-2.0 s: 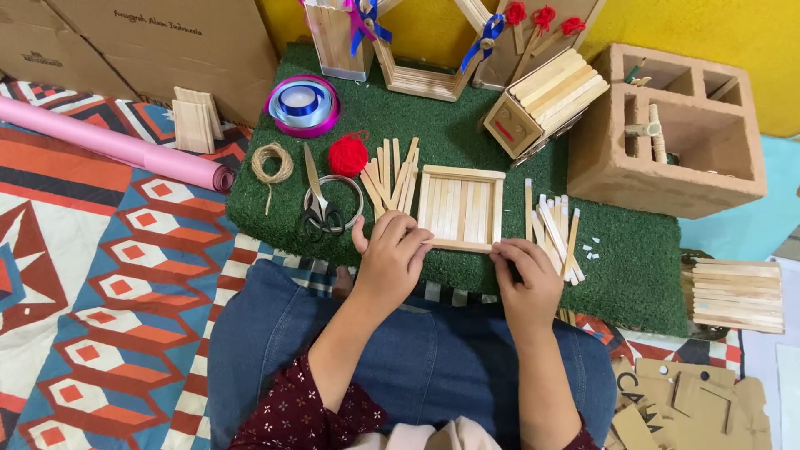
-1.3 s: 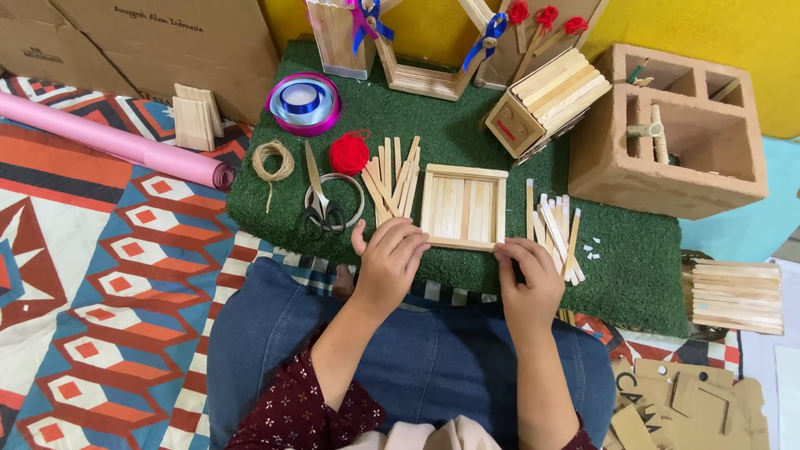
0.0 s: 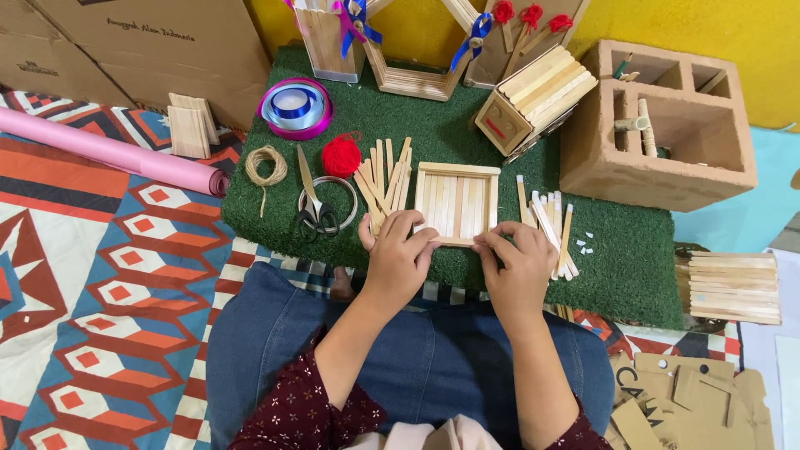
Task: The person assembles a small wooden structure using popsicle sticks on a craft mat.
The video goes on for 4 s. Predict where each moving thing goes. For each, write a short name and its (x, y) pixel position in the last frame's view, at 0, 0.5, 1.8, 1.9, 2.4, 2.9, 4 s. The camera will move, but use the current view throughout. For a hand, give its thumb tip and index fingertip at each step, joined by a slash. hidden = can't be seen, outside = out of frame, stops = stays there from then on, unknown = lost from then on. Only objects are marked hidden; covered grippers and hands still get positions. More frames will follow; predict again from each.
popsicle stick with taped ends: (565, 240) (565, 240) (517, 276) (482, 277) (478, 304) (480, 309) (483, 315)
left hand: (440, 238)/(433, 235) (429, 242)/(425, 234) (485, 294)/(481, 246) (478, 287)/(481, 256) (473, 322)/(482, 312) (473, 330)/(484, 318) (476, 336)/(480, 334)
right hand: (479, 238)/(477, 240) (490, 248)/(492, 242) (522, 287)/(525, 279) (486, 305)/(492, 300) (489, 308)/(493, 291) (487, 314)/(492, 304) (490, 322)/(495, 309)

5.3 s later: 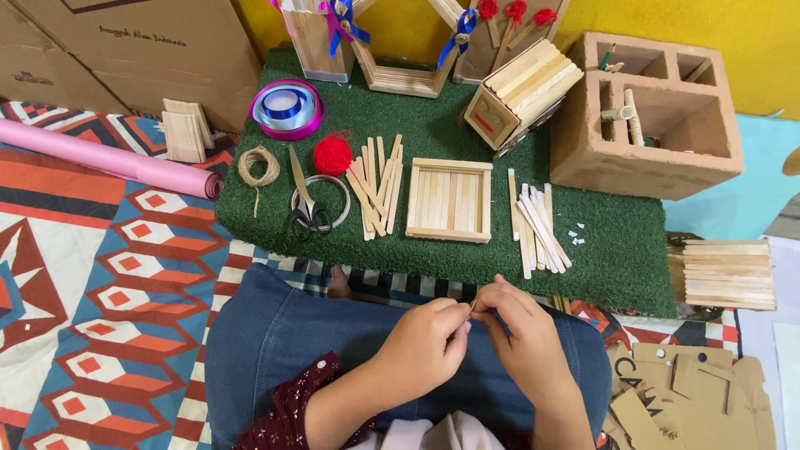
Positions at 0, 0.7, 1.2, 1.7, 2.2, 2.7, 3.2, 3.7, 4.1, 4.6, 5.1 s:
left hand: (461, 332)/(467, 328) (466, 330)/(477, 318) (468, 330)/(479, 312) (470, 335)/(477, 321) (472, 333)/(481, 320) (471, 339)/(485, 308) (475, 329)/(486, 317) (472, 337)/(484, 316) (470, 332)/(485, 307) stops
right hand: (477, 318)/(478, 308) (482, 311)/(488, 305) (481, 312)/(486, 304) (483, 313)/(485, 305) (487, 314)/(491, 303) (491, 309)/(495, 300) (495, 312)/(502, 302) (492, 304)/(499, 297) (487, 307)/(498, 302) (477, 313)/(485, 306) (487, 312)/(494, 303)

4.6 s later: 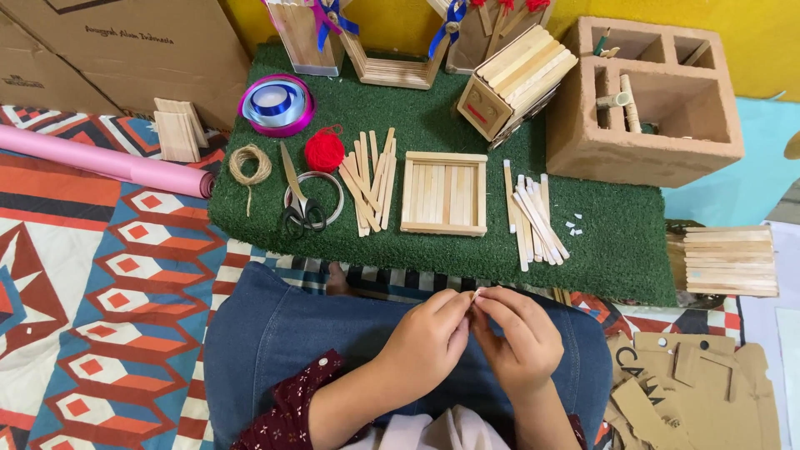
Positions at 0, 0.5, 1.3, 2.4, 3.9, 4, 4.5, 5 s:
popsicle stick with taped ends: (474, 297) (477, 303) (476, 300) (441, 271) (446, 285) stops
left hand: (465, 325)/(479, 297) (465, 335)/(480, 295) (465, 324)/(479, 302) (435, 263)/(433, 244) (460, 293)/(460, 286) stops
right hand: (473, 307)/(481, 300) (483, 306)/(489, 297) (482, 307)/(487, 298) (472, 316)/(475, 292) (467, 310)/(470, 291) stops

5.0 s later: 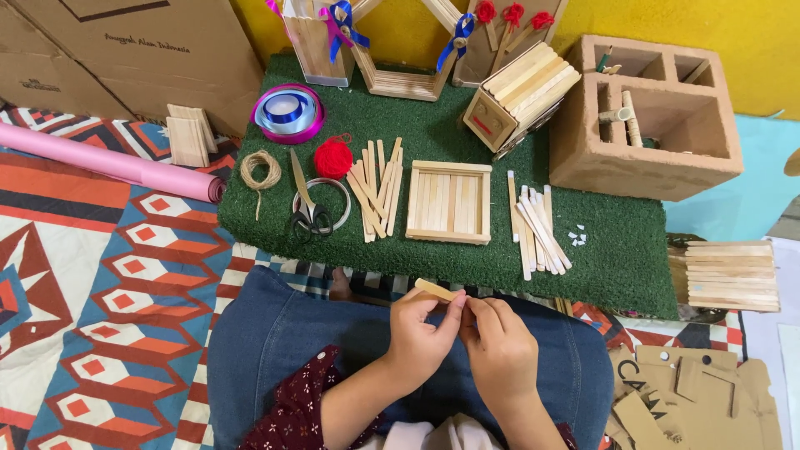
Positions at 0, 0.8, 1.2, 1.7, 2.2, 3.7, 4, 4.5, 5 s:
popsicle stick with taped ends: (448, 295) (447, 294) (435, 285) (446, 298) (431, 283) (442, 295) (443, 298) (441, 301) (436, 289)
right hand: (464, 321)/(469, 300) (468, 318)/(473, 298) (475, 313)/(476, 297) (469, 321)/(474, 296) (476, 310)/(480, 296) stops

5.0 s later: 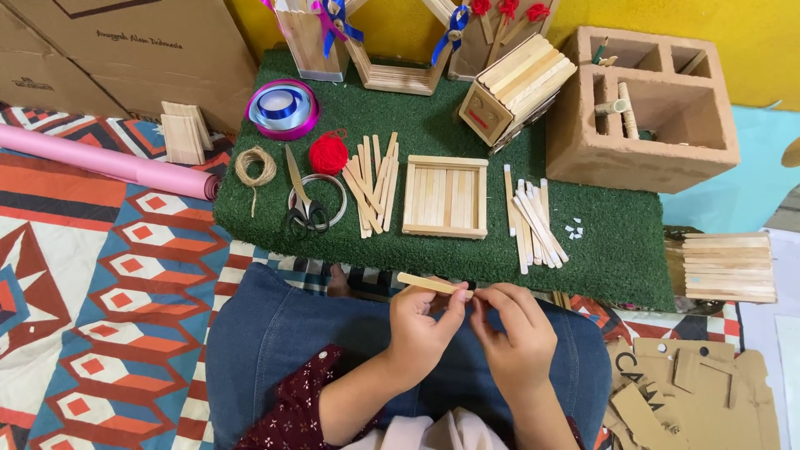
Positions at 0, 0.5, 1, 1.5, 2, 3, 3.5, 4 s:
popsicle stick with taped ends: (435, 285) (441, 294) (442, 297) (441, 292) (438, 291) (434, 291) (440, 301) (434, 293)

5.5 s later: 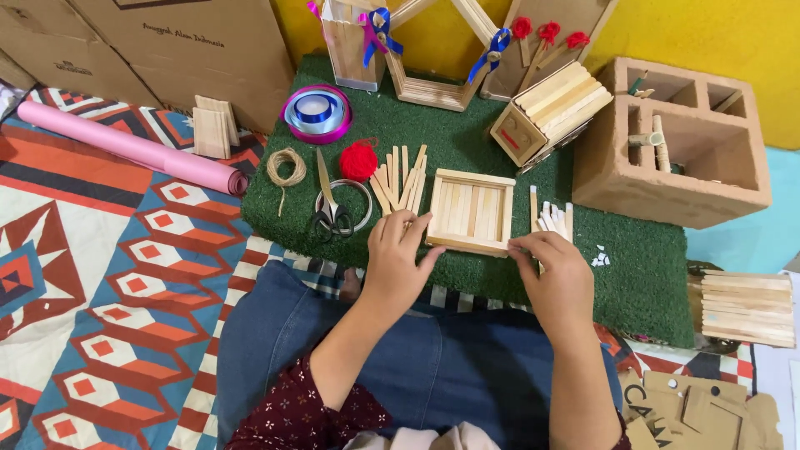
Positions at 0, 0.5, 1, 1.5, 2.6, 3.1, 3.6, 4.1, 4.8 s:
popsicle stick with taped ends: (470, 247) (465, 244) (465, 243) (465, 246) (464, 248) (463, 241) (470, 229) stops
left hand: (443, 244)/(432, 218) (433, 241)/(434, 233) (434, 239)/(434, 233) (432, 236)/(436, 238) (418, 240)/(437, 236) (445, 244)/(449, 228) (436, 229)/(442, 218) (438, 229)/(442, 216) (428, 227)/(435, 217)
right hand: (512, 250)/(511, 247) (507, 250)/(505, 246) (504, 249)/(502, 245) (502, 257)/(504, 238) (503, 258)/(500, 249) (501, 256)/(498, 238) (510, 236)/(510, 228) stops

